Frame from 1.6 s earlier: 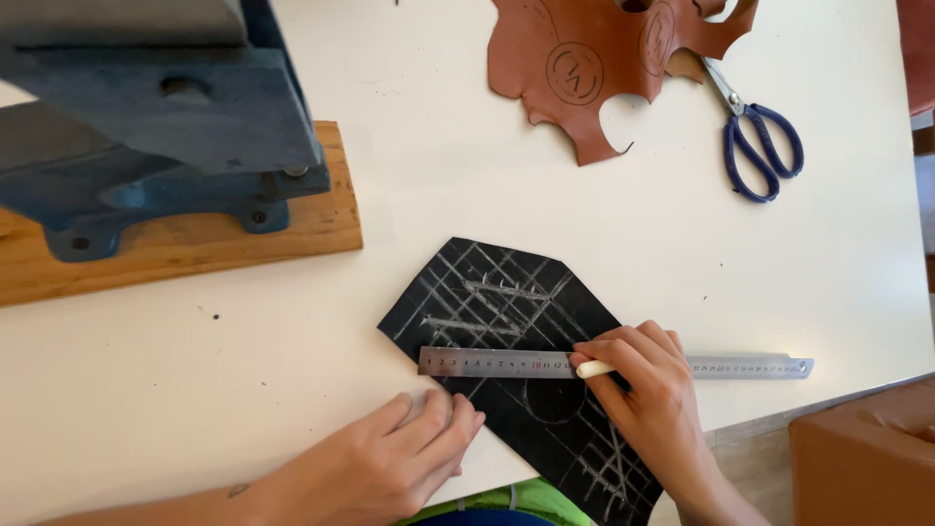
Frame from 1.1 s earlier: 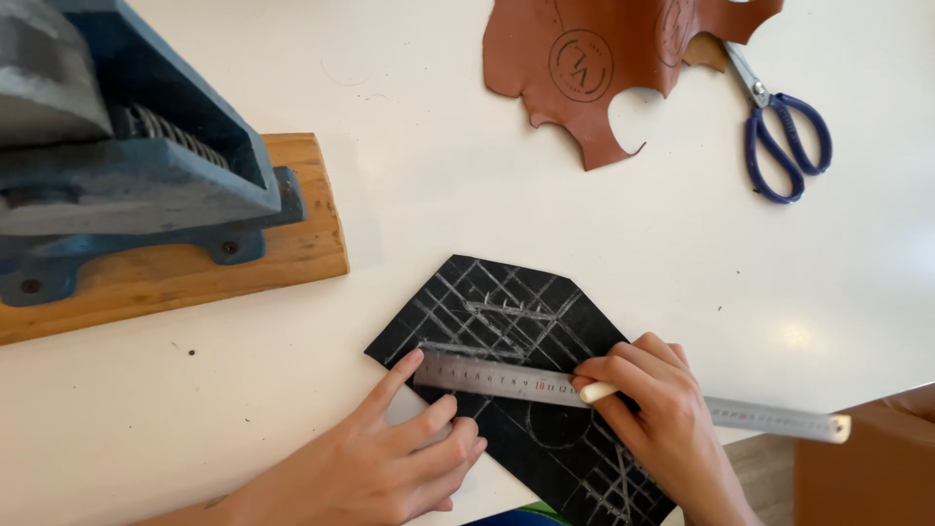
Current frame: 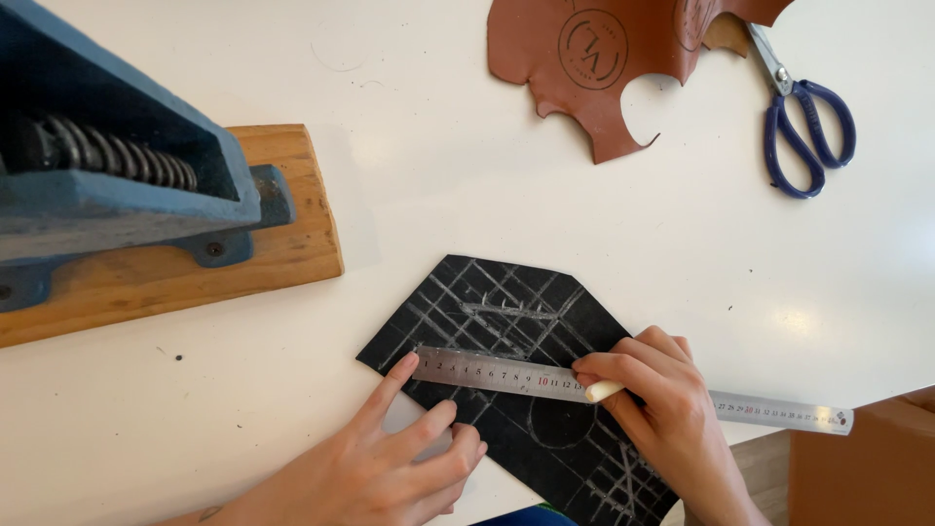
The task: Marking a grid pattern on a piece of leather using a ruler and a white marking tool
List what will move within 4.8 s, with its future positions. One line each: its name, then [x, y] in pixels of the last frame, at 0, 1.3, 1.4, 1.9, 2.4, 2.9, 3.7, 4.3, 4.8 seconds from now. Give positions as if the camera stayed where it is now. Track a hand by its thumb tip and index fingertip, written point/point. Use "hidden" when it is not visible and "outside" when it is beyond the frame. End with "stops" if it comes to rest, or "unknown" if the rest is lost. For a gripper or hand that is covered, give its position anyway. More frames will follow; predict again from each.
steel ruler: [630, 392] [622, 378] [623, 378] [620, 382] [621, 377] [619, 377] [621, 378] [629, 383] [613, 382]
white marking pen: [606, 389] [597, 401] [580, 404] [577, 411] [576, 407] [576, 407] [576, 411] [593, 420] [647, 383]
left hand: [462, 474]/[467, 443] [454, 471]/[459, 452] [459, 465]/[464, 450] [466, 459]/[471, 443] [470, 454]/[473, 438] [465, 464]/[469, 440] [482, 463]/[469, 447] [475, 470]/[477, 450] outside/[519, 490]
right hand: [594, 374]/[580, 374] [561, 390]/[573, 358] [550, 393]/[557, 358] [559, 386]/[555, 364] [563, 384]/[558, 363] [567, 380]/[559, 361] [562, 375]/[557, 361] [571, 395]/[571, 363] [619, 398]/[655, 372]

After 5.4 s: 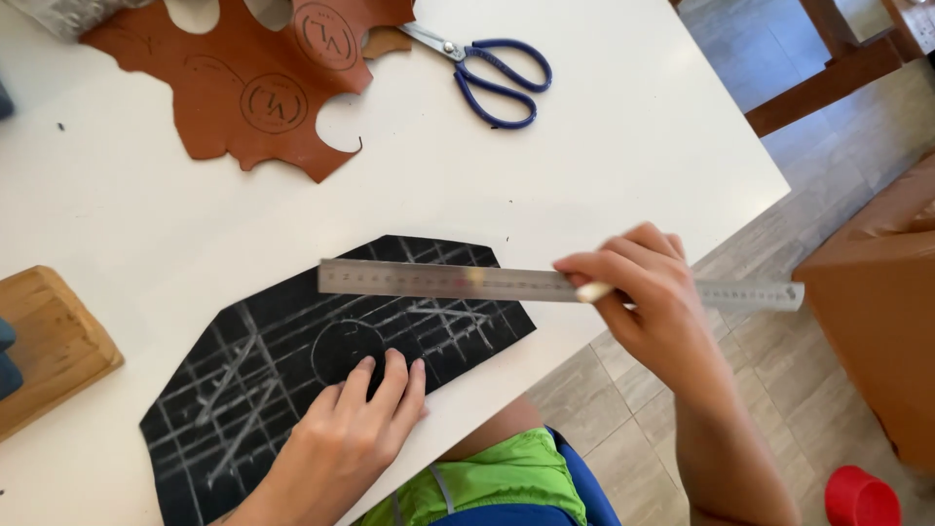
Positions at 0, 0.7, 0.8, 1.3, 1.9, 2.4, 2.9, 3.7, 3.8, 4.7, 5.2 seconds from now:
steel ruler: [560, 286] [567, 394] [566, 394] [569, 383] [570, 379] stops
white marking pen: [596, 291] [611, 428] [611, 433] [609, 422] [609, 417] stops
left hand: [406, 402]/[412, 369] [415, 379]/[400, 336] [415, 380]/[399, 339] [412, 384]/[401, 346] [412, 385]/[401, 350] [414, 383]/[401, 350] [413, 382]/[400, 349] [414, 386]/[412, 355] [405, 389]/[419, 362] [406, 373]/[418, 356] [400, 379]/[419, 359]
right hand: [579, 278]/[558, 275] [602, 413]/[569, 392] [602, 415]/[570, 393] [616, 395]/[570, 382] [622, 394]/[571, 378] [619, 393]/[571, 379] [622, 393]/[571, 377] [620, 392]/[569, 378] [621, 393]/[569, 379] [619, 395]/[570, 378] [612, 393]/[570, 376]

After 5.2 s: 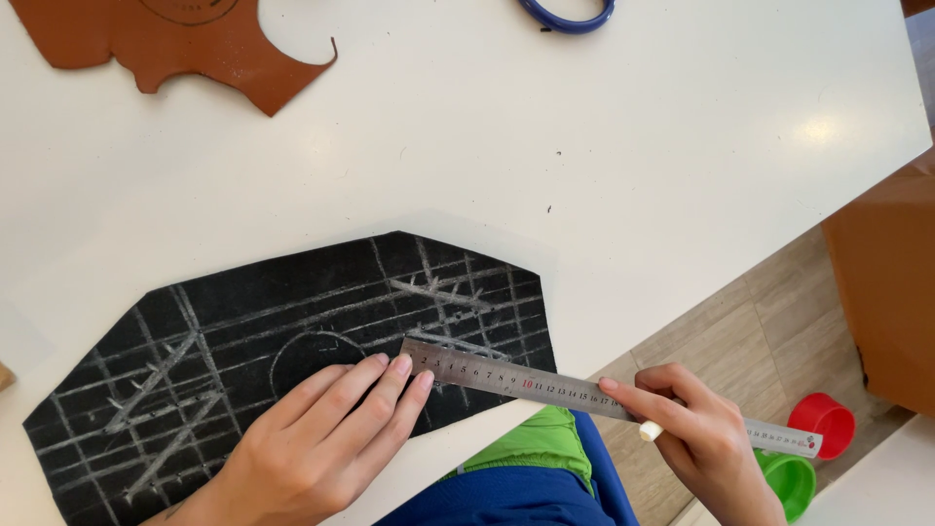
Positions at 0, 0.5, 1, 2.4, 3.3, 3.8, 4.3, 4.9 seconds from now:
steel ruler: [609, 402] [607, 401] [606, 402] [572, 408] [559, 404] stops
white marking pen: [652, 430] [651, 429] [652, 429] [496, 364] [511, 351] [492, 345] stops
right hand: [653, 400]/[606, 381] [659, 402]/[606, 381] [668, 406]/[607, 382] [483, 371]/[474, 344] [484, 346]/[494, 339] [466, 341]/[469, 331] stops

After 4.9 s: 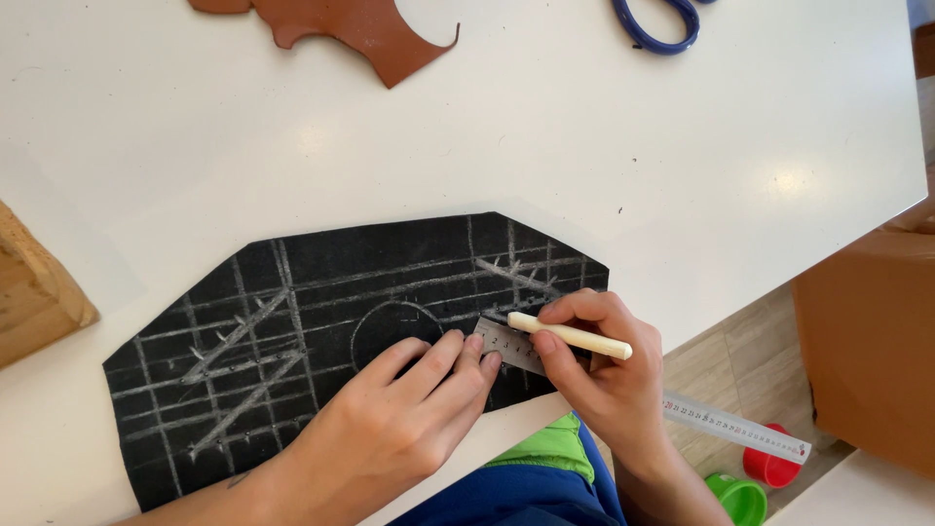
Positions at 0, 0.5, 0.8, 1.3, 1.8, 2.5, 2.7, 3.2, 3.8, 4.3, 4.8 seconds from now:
steel ruler: [640, 392] [641, 391] [643, 393] [648, 397] [642, 394] [648, 418] [655, 411] [651, 412] [651, 408] [655, 400] [653, 399]
white marking pen: [567, 335] [601, 343] [657, 346] [640, 355] [748, 387] [714, 404] [719, 401] [716, 401] [716, 398] [725, 388] [724, 386]
right hand: [542, 331]/[551, 319] [574, 338]/[569, 319] [631, 340]/[625, 318] [620, 351]/[610, 323] [707, 375]/[707, 370] [669, 391]/[685, 416] [676, 386]/[690, 411] [672, 387]/[687, 412] [673, 384]/[687, 408] [677, 374]/[694, 398] [677, 371]/[693, 397]

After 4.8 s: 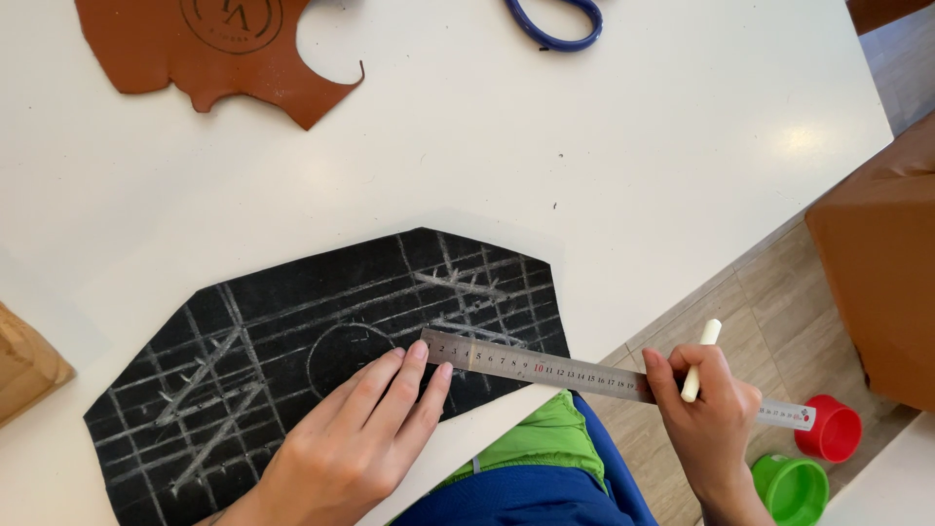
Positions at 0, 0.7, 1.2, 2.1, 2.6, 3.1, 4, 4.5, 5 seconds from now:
steel ruler: [617, 383] [614, 386] [615, 385] [587, 389] [566, 386] [564, 383] [563, 384] [564, 383] [571, 380]
white marking pen: [701, 361] [699, 366] [699, 366] [523, 353] [501, 335] [494, 334] [490, 338] [537, 322] [516, 339]
right hand: [653, 352]/[673, 376] [652, 358]/[671, 382] [652, 358]/[671, 382] [493, 350]/[481, 336] [473, 331]/[477, 323] [466, 332]/[471, 326] [463, 330]/[466, 327] [509, 319]/[519, 302] [490, 337]/[500, 329]

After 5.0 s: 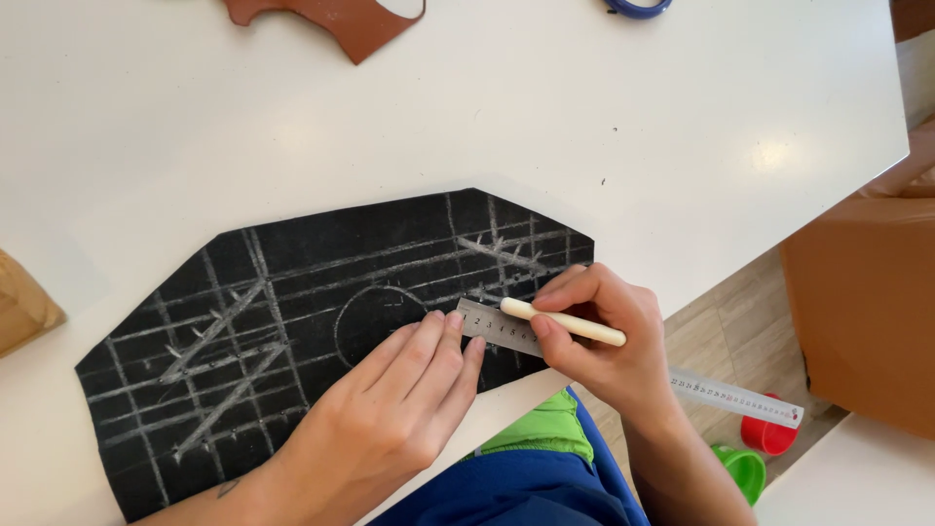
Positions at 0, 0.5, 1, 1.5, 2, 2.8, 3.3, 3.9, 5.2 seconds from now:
steel ruler: [627, 367] [627, 364] [631, 368] [636, 365] [638, 363] stops
white marking pen: [562, 321] [558, 318] [595, 322] [577, 325] [574, 326] [597, 330] [596, 330] [593, 330] [618, 333]
right hand: [535, 318]/[545, 310] [528, 313]/[540, 307] [565, 317]/[576, 307] [548, 323]/[560, 315] [548, 321]/[559, 314] [568, 326]/[579, 320] [568, 326]/[579, 319] [564, 325]/[576, 319] [592, 329]/[602, 323]

